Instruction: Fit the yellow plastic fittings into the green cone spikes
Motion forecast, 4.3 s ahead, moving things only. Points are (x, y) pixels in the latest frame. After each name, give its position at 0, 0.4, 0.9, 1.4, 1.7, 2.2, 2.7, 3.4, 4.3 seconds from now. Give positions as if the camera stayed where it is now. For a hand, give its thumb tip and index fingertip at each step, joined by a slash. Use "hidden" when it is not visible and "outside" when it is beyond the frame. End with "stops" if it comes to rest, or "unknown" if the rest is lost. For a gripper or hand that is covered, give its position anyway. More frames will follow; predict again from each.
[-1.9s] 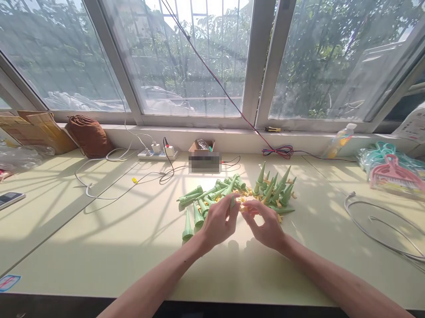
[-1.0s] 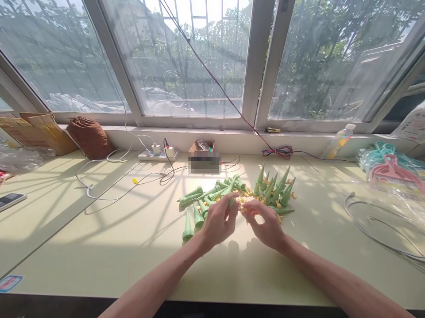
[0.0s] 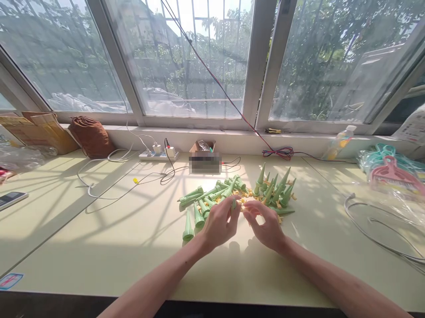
right hand: (246, 211)/(244, 210) (246, 210)/(244, 215) (245, 210)/(243, 211) (245, 212)/(242, 209) (245, 211)/(246, 221) (246, 211)/(242, 211) (247, 210)/(252, 224) (245, 210)/(243, 213) (245, 210)/(242, 211)

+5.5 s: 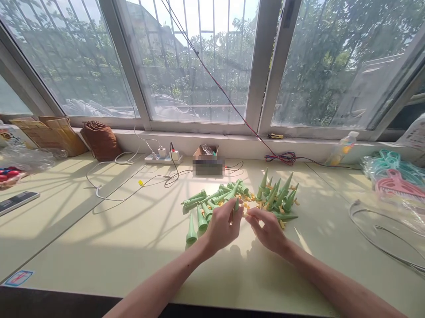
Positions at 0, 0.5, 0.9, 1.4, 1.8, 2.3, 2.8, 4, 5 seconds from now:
green cone spike: (236, 207) (237, 207) (236, 201) (244, 214) (248, 217) (253, 213) (258, 212) (267, 209) (266, 211)
left hand: (241, 209)/(243, 210) (241, 209)/(243, 210) (243, 204)/(243, 205) (251, 216)/(250, 223) (253, 221)/(254, 223) (249, 219)/(251, 226) (255, 228)/(256, 235) (255, 233)/(256, 240) (255, 235)/(255, 243)
right hand: (248, 215)/(248, 223) (249, 215)/(250, 224) (252, 210)/(253, 221) (252, 212)/(252, 214) (252, 209)/(251, 217) (258, 201)/(257, 210) (262, 195)/(262, 205) (267, 192)/(276, 206) (266, 194)/(278, 208)

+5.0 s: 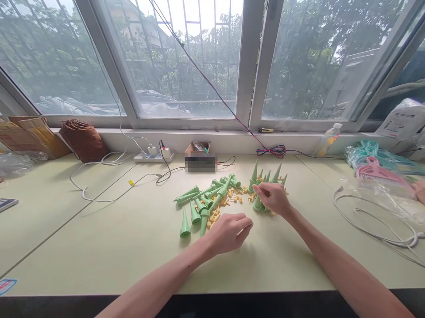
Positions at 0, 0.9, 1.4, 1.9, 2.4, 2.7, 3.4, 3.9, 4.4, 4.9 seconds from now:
green cone spike: hidden hidden hidden hidden hidden hidden hidden (205, 190) (208, 180) (214, 179)
left hand: (246, 226)/(247, 233) (238, 201)/(246, 195) (248, 198)/(250, 196) (244, 203)/(241, 210) (221, 184)/(222, 187) (199, 183)/(196, 188) (206, 190)/(209, 190) (205, 191)/(209, 186) (206, 185)/(212, 171) (216, 186)/(214, 171)
right hand: (256, 187)/(268, 199) (232, 233)/(243, 243) (220, 244)/(233, 249) (223, 249)/(236, 252) (247, 222)/(258, 232) (246, 220)/(256, 230) (246, 224)/(239, 224) (246, 220)/(234, 212) (247, 222)/(236, 217) (223, 228)/(216, 229)

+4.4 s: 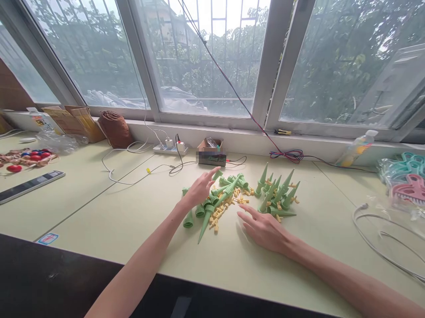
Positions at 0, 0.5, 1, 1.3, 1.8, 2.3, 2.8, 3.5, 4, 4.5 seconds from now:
green cone spike: (216, 177) (221, 176) (226, 182) (227, 182) (235, 191) (258, 202) (266, 207) (268, 210) (265, 210) (261, 205)
yellow plastic fitting: hidden hidden (223, 217) (230, 211) (241, 204) (255, 205) (272, 206) (274, 209) (272, 211) (268, 207)
left hand: (213, 181)/(221, 168) (222, 183)/(222, 168) (227, 189)/(229, 176) (227, 190)/(229, 176) (236, 199)/(239, 187) (259, 212)/(261, 198) (268, 218)/(270, 202) (270, 223)/(270, 207) (270, 218)/(267, 200) (264, 206)/(260, 195)
right hand: (249, 223)/(239, 217) (225, 225)/(218, 225) (227, 222)/(227, 223) (241, 219)/(237, 221) (244, 213)/(246, 217) (265, 211)/(261, 212) (278, 210)/(271, 207) (276, 211)/(270, 213) (274, 214)/(272, 211) (277, 212)/(272, 207)

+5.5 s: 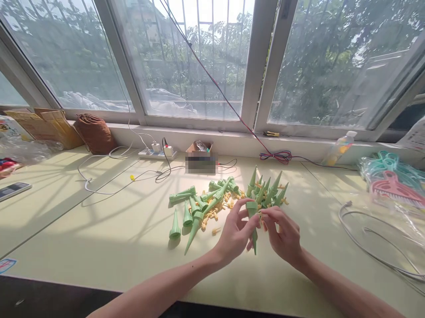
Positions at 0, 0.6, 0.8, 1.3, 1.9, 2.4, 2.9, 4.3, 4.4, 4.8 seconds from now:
left hand: (262, 214)/(256, 205) (256, 214)/(253, 204) (255, 213)/(254, 203) (259, 216)/(252, 203) (258, 218)/(253, 197) (261, 219)/(250, 203) (261, 223)/(253, 209) (258, 229)/(262, 210) stops

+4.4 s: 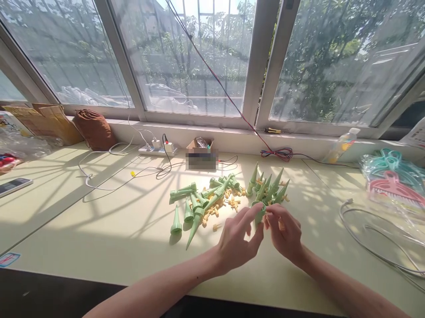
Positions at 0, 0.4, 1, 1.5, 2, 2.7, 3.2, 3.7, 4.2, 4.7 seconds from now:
green cone spike: (259, 215) (258, 214) (247, 194) (240, 161) (232, 170) (229, 177) (228, 178) (228, 175) (228, 173) (231, 175)
yellow plastic fitting: (265, 211) (264, 214) (253, 191) (253, 157) (244, 167) (238, 176) stops
left hand: (259, 226)/(264, 207) (258, 224)/(264, 207) (254, 198)/(249, 187) (252, 168)/(245, 155) (241, 178)/(236, 170) (233, 184)/(228, 186) (231, 184)/(222, 188) (231, 182)/(224, 186) (228, 181)/(223, 185) (231, 183)/(224, 188)
right hand: (270, 215)/(264, 213) (267, 216)/(262, 214) (256, 193)/(256, 200) (257, 159)/(255, 162) (244, 170)/(248, 172) (239, 180)/(243, 185) (237, 179)/(243, 190) (237, 185)/(241, 182) (237, 182)/(238, 184) (239, 174)/(247, 191)

